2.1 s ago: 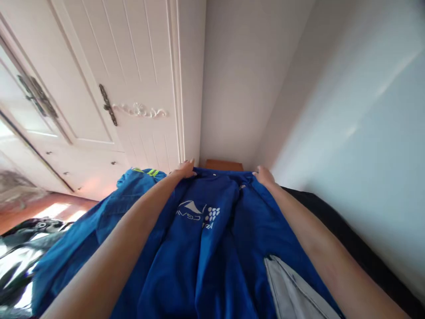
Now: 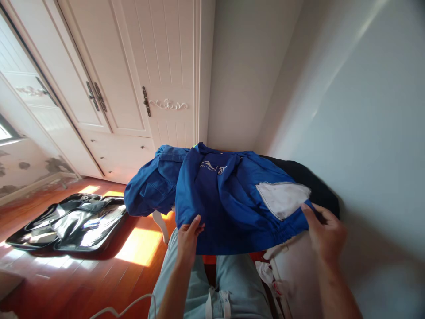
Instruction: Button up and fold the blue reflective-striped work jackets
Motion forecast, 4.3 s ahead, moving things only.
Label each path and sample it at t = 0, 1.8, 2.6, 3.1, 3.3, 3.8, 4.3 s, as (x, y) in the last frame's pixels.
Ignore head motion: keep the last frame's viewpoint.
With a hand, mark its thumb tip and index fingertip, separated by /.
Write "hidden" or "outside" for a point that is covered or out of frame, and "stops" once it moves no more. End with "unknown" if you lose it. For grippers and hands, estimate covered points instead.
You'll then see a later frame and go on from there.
blue work jacket with reflective stripes: (229, 199) (223, 190) stops
left hand: (200, 216)/(200, 220) (220, 217)/(222, 218) (223, 219)/(224, 224) (227, 219)/(229, 226) (226, 219)/(228, 231) (227, 223)/(227, 233) (225, 230)/(226, 231)

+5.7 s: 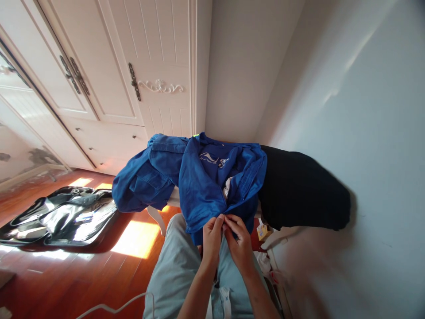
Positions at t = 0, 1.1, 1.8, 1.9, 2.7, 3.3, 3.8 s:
left hand: (224, 215)/(219, 229) (223, 215)/(218, 224) (226, 218)/(224, 228) (226, 218)/(226, 228) (227, 217)/(228, 229) (225, 217)/(225, 222) (226, 219)/(228, 222)
right hand: (226, 225)/(222, 216) (222, 226)/(219, 215) (227, 225)/(225, 214) (228, 223)/(226, 214) (231, 219)/(228, 216) stops

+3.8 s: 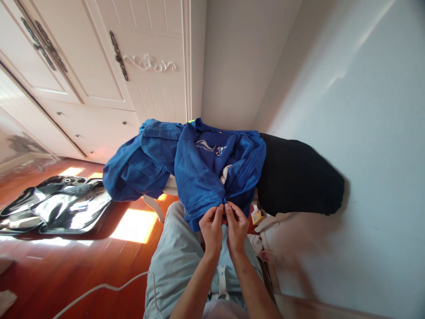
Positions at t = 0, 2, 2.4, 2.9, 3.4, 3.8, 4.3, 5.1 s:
blue work jacket with reflective stripes: (219, 169) (217, 179) (217, 173) (217, 173) (220, 169) (219, 177) (217, 173) (219, 171)
right hand: (227, 206)/(225, 204) (261, 137)/(262, 139) (258, 137)/(259, 137) (260, 137)/(259, 137) (259, 138)/(258, 137) (261, 132)/(259, 138) (247, 123)/(246, 131) (225, 134)/(223, 136)

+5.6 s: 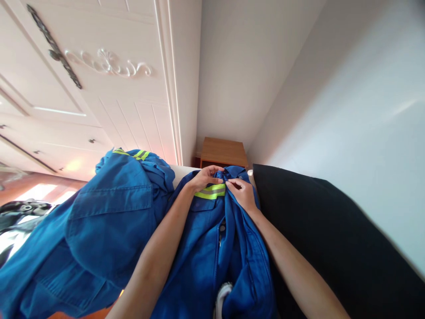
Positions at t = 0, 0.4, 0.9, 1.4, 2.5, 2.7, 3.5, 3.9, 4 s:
blue work jacket with reflective stripes: (218, 253) (218, 250) (218, 252) (218, 251) (219, 251) (218, 251) (211, 268) (210, 283) (215, 289)
left hand: (223, 183)/(224, 171) (224, 182)/(223, 173) (223, 185)/(222, 176) (223, 181)/(218, 174) (225, 180)/(220, 172) (226, 173)/(222, 168) (176, 201)/(174, 194) (147, 282)/(137, 276) (140, 287)/(129, 285)
right hand: (228, 182)/(226, 183) (228, 182)/(225, 182) (228, 182)/(224, 183) (228, 182)/(224, 182) (228, 182)/(224, 185) (238, 176)/(233, 173) (259, 205)/(255, 186) (273, 281)/(265, 249) (274, 302)/(267, 266)

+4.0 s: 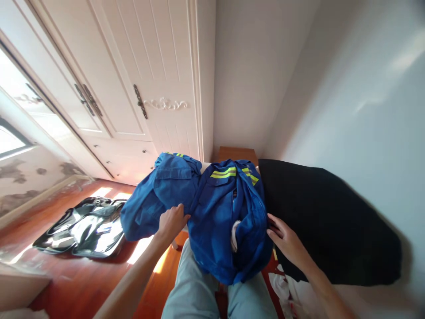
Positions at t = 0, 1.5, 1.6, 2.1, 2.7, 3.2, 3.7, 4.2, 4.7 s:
blue work jacket with reflective stripes: (230, 221) (228, 222) (228, 221) (227, 217) (229, 215) (228, 226) (228, 229) (229, 221) (228, 232)
left hand: (188, 216)/(181, 216) (229, 218)/(237, 210) (224, 207)/(232, 207) (226, 211)/(219, 217) (219, 213)/(219, 209) (210, 276)/(216, 286) (224, 299)/(225, 279) (211, 282)/(216, 277) (200, 286)/(198, 286)
right hand: (267, 228)/(264, 214) (234, 243)/(238, 228) (236, 237)/(239, 225) (228, 234)/(228, 223) (238, 261)/(236, 252) (241, 275)/(238, 270) (239, 299)/(244, 272) (250, 277)/(246, 262) (275, 218)/(270, 205)

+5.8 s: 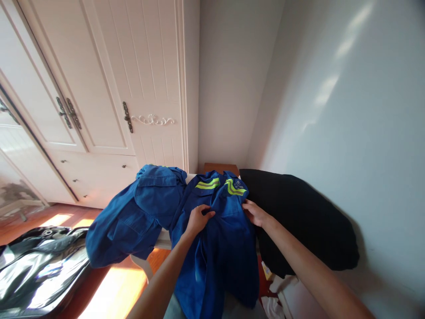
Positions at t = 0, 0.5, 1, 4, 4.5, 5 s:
blue work jacket with reflective stripes: (216, 235) (215, 236) (211, 237) (215, 202) (215, 214) (215, 215)
left hand: (214, 212)/(213, 209) (204, 202)/(209, 203) (204, 204)/(205, 210) (172, 132)/(166, 132) (205, 173)/(206, 169) (215, 200)/(212, 190)
right hand: (239, 208)/(235, 201) (228, 211)/(225, 205) unknown

